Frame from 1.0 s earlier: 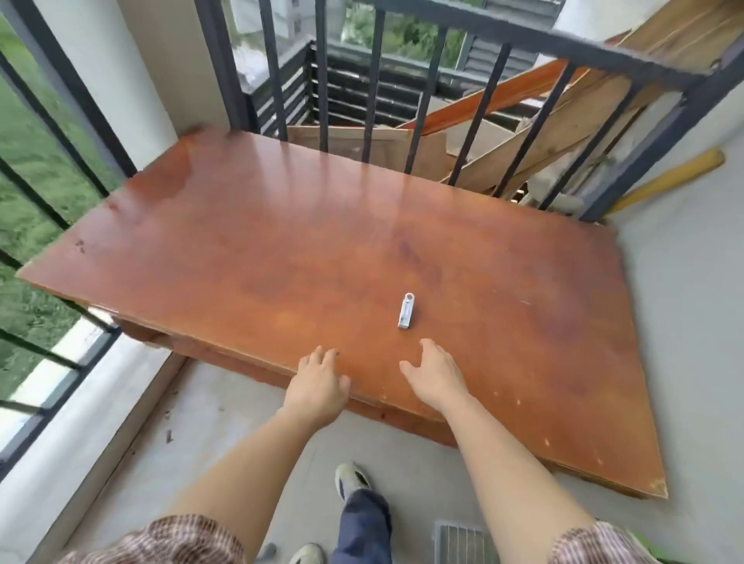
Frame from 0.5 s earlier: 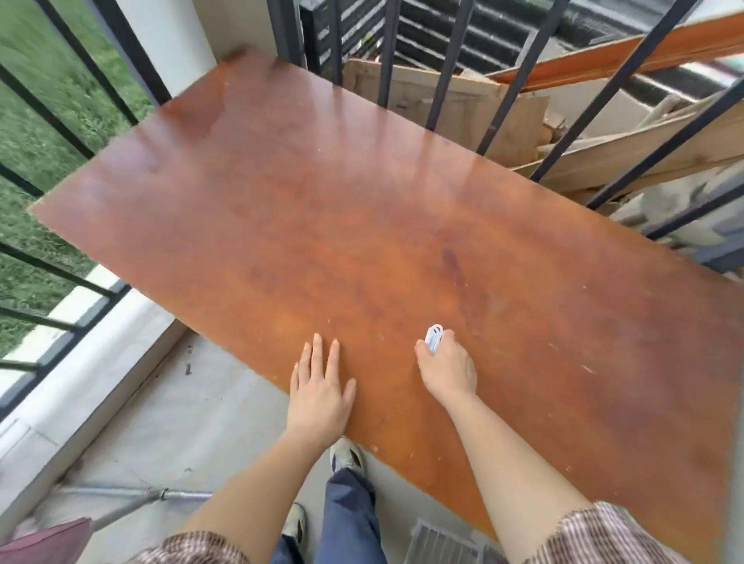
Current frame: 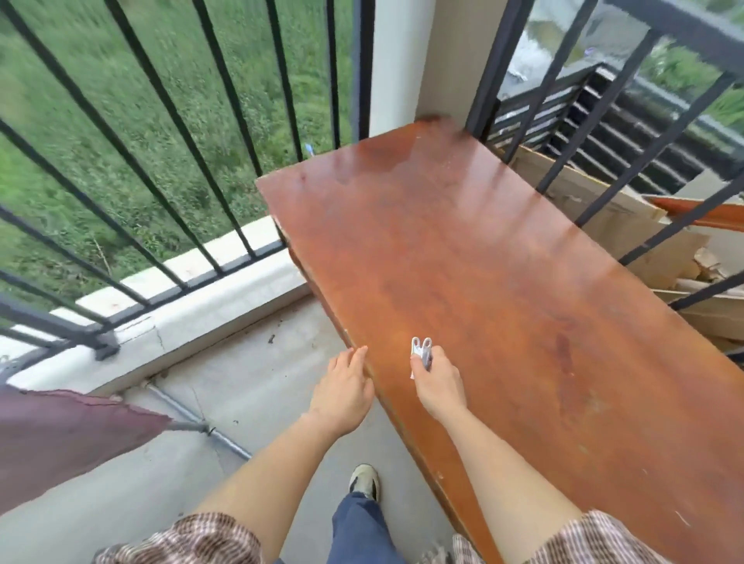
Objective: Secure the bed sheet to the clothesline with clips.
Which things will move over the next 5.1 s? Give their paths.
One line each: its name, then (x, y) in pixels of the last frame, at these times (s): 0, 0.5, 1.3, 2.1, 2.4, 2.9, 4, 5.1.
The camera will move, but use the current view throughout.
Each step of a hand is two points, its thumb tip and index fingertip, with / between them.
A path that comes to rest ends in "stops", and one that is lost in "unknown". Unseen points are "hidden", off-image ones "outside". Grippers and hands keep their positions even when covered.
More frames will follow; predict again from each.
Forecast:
light gray clothes clip: (421, 352) (52, 431) hidden hidden hidden hidden hidden hidden
left hand: (366, 373)/(361, 341) outside unknown
right hand: (416, 355)/(421, 368) (56, 437)/(82, 445) unknown

